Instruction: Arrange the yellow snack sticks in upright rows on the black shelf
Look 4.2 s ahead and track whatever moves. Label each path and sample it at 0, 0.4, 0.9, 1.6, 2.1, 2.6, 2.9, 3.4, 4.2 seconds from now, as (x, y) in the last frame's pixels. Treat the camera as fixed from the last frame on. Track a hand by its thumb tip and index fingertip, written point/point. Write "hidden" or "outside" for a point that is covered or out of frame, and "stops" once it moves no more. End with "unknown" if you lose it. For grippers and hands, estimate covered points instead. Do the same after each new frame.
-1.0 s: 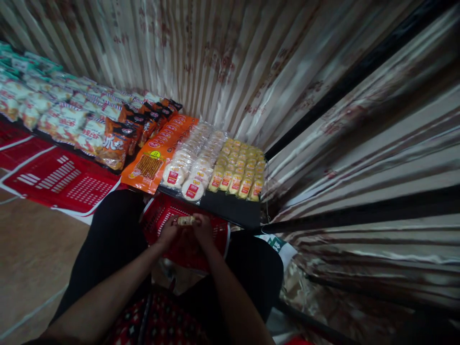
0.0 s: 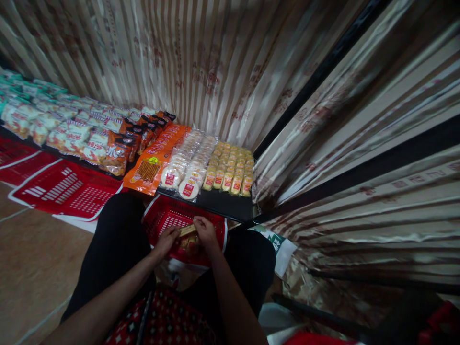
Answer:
yellow wrapped snack stick with red label: (187, 230) (185, 231) (185, 231) (196, 225) (203, 205) (212, 196) (215, 193) (216, 189) (215, 187)
left hand: (181, 231)/(182, 232) (179, 230)/(181, 237) (179, 231)/(183, 238) (200, 231)/(200, 227) (210, 213)/(210, 208) (208, 207)/(212, 200) (208, 206)/(213, 196) (212, 202)/(216, 190) (211, 202)/(214, 187)
right hand: (194, 220)/(193, 219) (193, 217)/(190, 219) (189, 224)/(189, 217) (201, 219)/(201, 211) (208, 212)/(210, 203) (217, 201)/(219, 194) (219, 196)/(220, 190) (221, 191)/(223, 186) (222, 193)/(220, 190)

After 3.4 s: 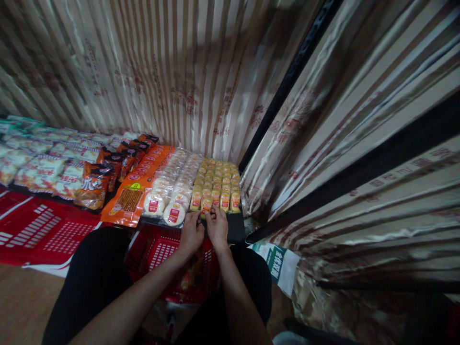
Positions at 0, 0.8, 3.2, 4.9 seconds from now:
left hand: (199, 225)/(203, 212) (198, 225)/(201, 208) (180, 267)/(182, 269) unknown
right hand: (208, 211)/(210, 205) (209, 214)/(206, 211) (178, 257)/(180, 257) unknown

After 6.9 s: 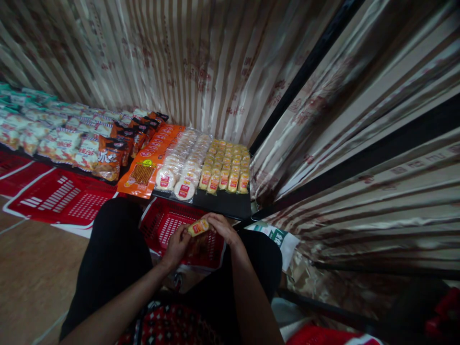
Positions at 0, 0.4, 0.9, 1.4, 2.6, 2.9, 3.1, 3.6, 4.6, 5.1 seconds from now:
yellow wrapped snack stick with red label: (198, 227) (200, 226) (199, 221) (208, 211) (227, 188) stops
left hand: (190, 233)/(192, 229) (197, 236)/(197, 230) (199, 231)/(198, 227) (206, 221)/(204, 216) (218, 205)/(220, 195) (220, 204)/(224, 194) stops
right hand: (206, 220)/(202, 221) (204, 213)/(205, 222) (207, 215)/(203, 217) (212, 216)/(210, 211) (229, 191)/(230, 187) (230, 189)/(229, 186) (229, 189)/(229, 186) (229, 190)/(229, 188) stops

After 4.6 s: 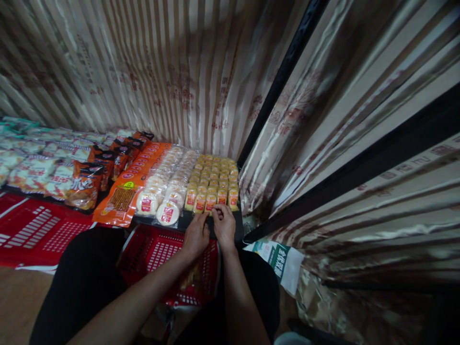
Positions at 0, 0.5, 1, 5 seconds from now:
left hand: (205, 226)/(210, 213) (205, 230)/(211, 215) (200, 237)/(209, 236) (174, 255)/(178, 255)
right hand: (215, 210)/(212, 209) (216, 211)/(213, 209) (205, 220)/(202, 223) (174, 248)/(174, 249)

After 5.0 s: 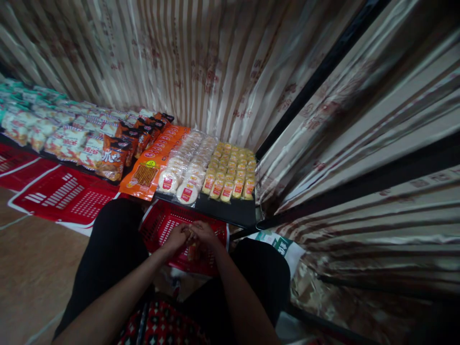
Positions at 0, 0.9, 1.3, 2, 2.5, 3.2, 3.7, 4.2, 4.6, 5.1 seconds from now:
yellow wrapped snack stick with red label: (188, 230) (190, 230) (187, 229) (196, 224) (202, 227) (211, 205) (238, 204) (241, 199) stops
left hand: (190, 232)/(193, 232) (188, 231)/(190, 228) (185, 231)/(187, 225) (193, 229)/(190, 231) (199, 233)/(195, 235) (211, 210)/(210, 210) (230, 210)/(233, 209) (233, 205)/(237, 202) stops
right hand: (189, 226)/(188, 227) (192, 222)/(191, 224) (195, 228)/(192, 218) (212, 236)/(206, 215) unknown

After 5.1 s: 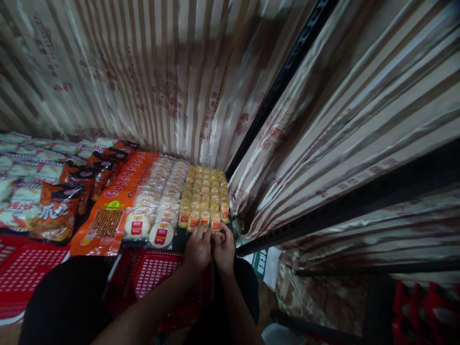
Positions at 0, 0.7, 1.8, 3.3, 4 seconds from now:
left hand: (210, 237)/(213, 229) (211, 238)/(214, 223) (212, 236)/(216, 221) (211, 226)/(210, 209) (205, 216)/(204, 202)
right hand: (218, 232)/(221, 224) (217, 231)/(219, 224) (221, 228)/(219, 219) (213, 204)/(215, 194) (213, 203)/(212, 195)

